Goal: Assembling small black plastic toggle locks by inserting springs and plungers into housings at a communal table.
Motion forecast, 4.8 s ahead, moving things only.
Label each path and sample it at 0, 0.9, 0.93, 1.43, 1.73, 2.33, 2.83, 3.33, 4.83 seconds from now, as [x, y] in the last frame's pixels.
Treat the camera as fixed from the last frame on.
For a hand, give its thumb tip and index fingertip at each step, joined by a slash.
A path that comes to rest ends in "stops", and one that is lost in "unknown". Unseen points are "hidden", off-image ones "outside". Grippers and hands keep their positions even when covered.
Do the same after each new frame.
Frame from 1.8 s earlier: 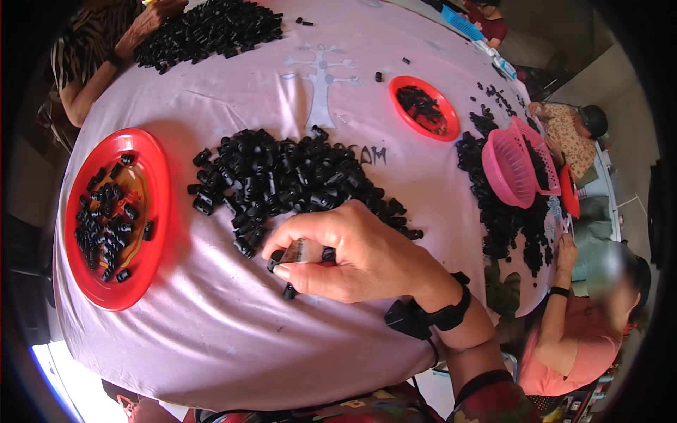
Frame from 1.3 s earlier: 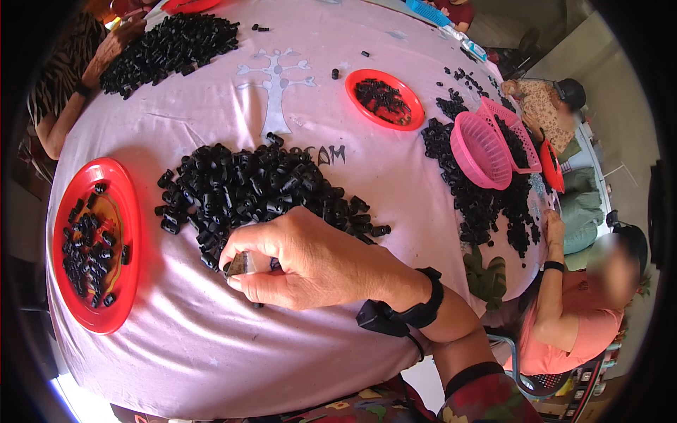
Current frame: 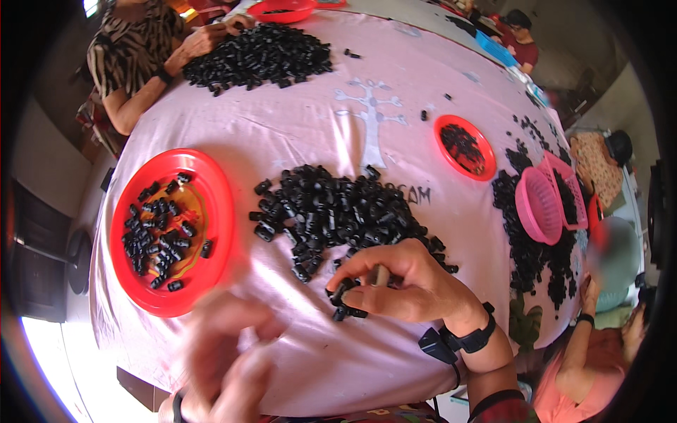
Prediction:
black plastic toggle lock: [342, 291] [334, 289] [334, 289] [333, 293] [334, 293] [334, 295] [327, 285] [333, 293] [336, 296]
small metal blade tool: [381, 277] [375, 284] [375, 284] [376, 281] [376, 280] [375, 281] [370, 287] [374, 293] [355, 294]
left hand: [252, 395]/[243, 350] [318, 304]/[319, 283] [319, 303]/[320, 283] [313, 287]/[335, 295] [315, 288]/[337, 296] [319, 290]/[339, 288] [310, 284]/[327, 276] [314, 287]/[340, 276] [325, 298]/[343, 282]
right hand: [357, 301]/[341, 286] [348, 297]/[326, 273] [348, 296]/[327, 272] [348, 295]/[330, 274] [348, 293]/[335, 275] [343, 297]/[332, 275] [338, 303]/[335, 276] [347, 300]/[335, 279] [322, 326]/[363, 295]

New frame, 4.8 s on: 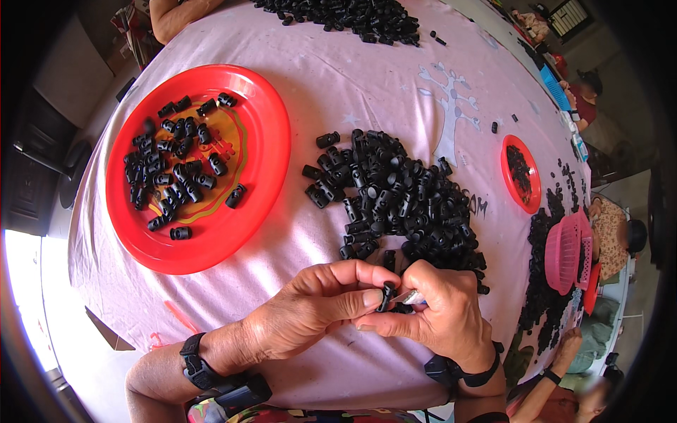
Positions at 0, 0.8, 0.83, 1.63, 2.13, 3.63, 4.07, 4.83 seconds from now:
small metal blade tool: [408, 298] [406, 302] [406, 301] [404, 301] [404, 302] [429, 307] [415, 295] [409, 297]
right hand: [361, 324]/[415, 300] [357, 328]/[418, 305] [357, 327]/[418, 305] [359, 324]/[416, 302] [357, 327]/[414, 304] [397, 298]/[403, 276] [368, 326]/[412, 294] [363, 325]/[417, 300]

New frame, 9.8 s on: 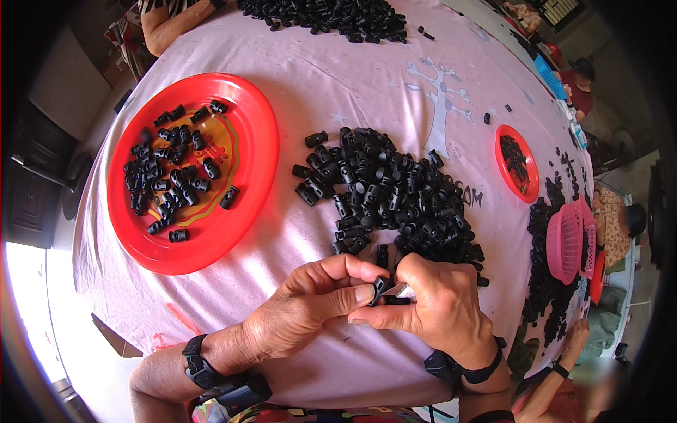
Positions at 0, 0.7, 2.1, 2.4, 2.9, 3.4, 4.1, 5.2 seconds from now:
small metal blade tool: [400, 291] [399, 292] [420, 294] [418, 297] [417, 295] [424, 287] [417, 288] [400, 294]
right hand: [354, 318]/[414, 293] [354, 318]/[412, 293] [394, 296]/[393, 267] [388, 301]/[391, 275] [386, 304]/[396, 284] [385, 294]/[390, 288] [375, 303]/[403, 293] [352, 321]/[407, 294]

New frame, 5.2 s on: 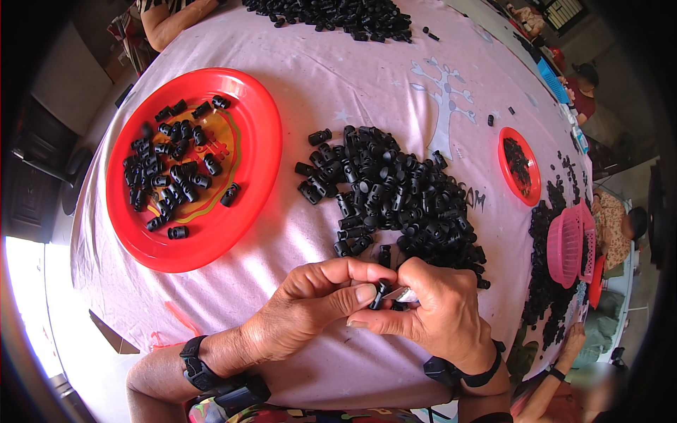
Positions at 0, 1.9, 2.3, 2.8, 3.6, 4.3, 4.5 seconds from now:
small metal blade tool: [402, 295] [402, 302] [400, 299] [412, 304] [430, 305] [418, 301] [410, 298]
left hand: [370, 291]/[390, 276] [371, 296]/[391, 281] [370, 295]/[389, 281] [363, 281]/[379, 267] [366, 283]/[386, 277] [364, 286]/[385, 271] [365, 289]/[385, 269]
right hand: [354, 322]/[410, 296] [352, 329]/[416, 306] [352, 325]/[415, 304] [369, 307]/[394, 287] [395, 300]/[392, 282] [371, 322]/[410, 296] [363, 318]/[408, 295]

